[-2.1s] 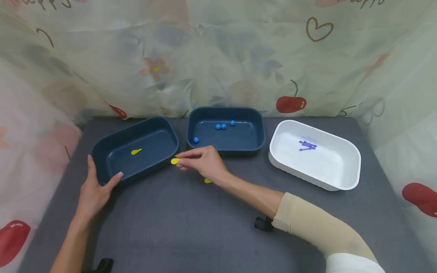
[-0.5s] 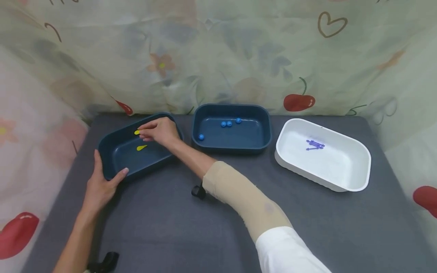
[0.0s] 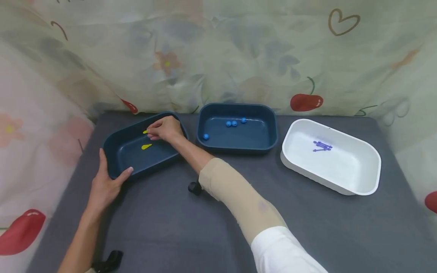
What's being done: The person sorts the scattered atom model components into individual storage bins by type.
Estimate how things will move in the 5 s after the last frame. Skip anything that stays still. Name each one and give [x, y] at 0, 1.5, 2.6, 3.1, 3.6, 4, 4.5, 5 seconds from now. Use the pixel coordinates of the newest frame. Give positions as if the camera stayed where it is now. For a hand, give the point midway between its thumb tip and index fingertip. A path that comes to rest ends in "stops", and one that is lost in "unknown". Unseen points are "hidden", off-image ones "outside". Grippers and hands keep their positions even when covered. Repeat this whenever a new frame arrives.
yellow teardrop-shaped model piece: [145, 132] [152, 142] stops
right hand: [151, 131] [155, 138] [163, 133] [182, 142] [199, 153] [215, 160] [228, 169] [231, 172]

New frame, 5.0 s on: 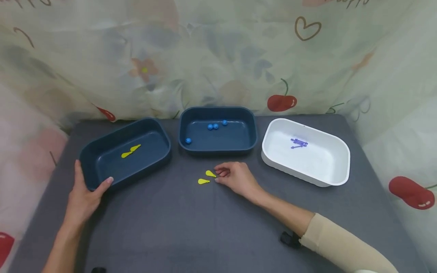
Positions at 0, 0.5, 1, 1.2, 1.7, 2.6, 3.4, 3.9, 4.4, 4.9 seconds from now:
yellow teardrop-shaped model piece: [210, 174] [210, 174] [210, 176] [210, 177] [206, 173] [191, 165] [157, 151] [142, 144] [127, 145] [121, 150]
right hand: [215, 174] [213, 174] [212, 174] [213, 174] [209, 172] [195, 165] [163, 149] [149, 143] [134, 142] [128, 147]

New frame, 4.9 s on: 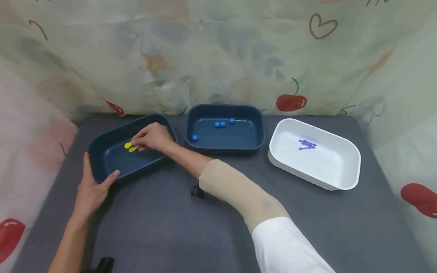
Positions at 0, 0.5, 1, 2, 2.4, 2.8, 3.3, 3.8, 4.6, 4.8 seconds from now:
right hand: [135, 142] [136, 145] [140, 150] [141, 141] [141, 133] [153, 132] [169, 140] [188, 152] [213, 172] [214, 175]

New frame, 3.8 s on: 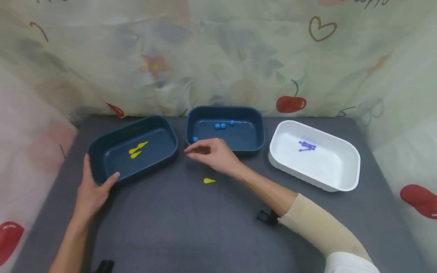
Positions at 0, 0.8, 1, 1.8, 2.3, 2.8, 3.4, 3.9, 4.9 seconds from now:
yellow teardrop-shaped model piece: [209, 180] [209, 180] [209, 180] [208, 182] [209, 185] [203, 186] [192, 173] [180, 157] [151, 143]
right hand: [189, 154] [214, 174] [215, 177] [212, 181] [213, 184] [208, 184] [197, 170] [186, 155] [157, 142]

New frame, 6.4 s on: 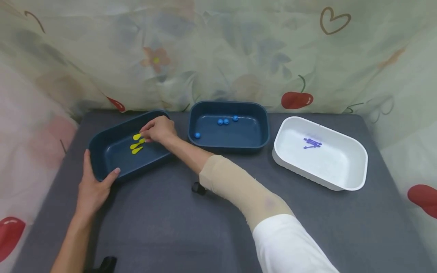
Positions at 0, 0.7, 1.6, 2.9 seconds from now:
right hand: [145, 134] [152, 141] [148, 139] [170, 127]

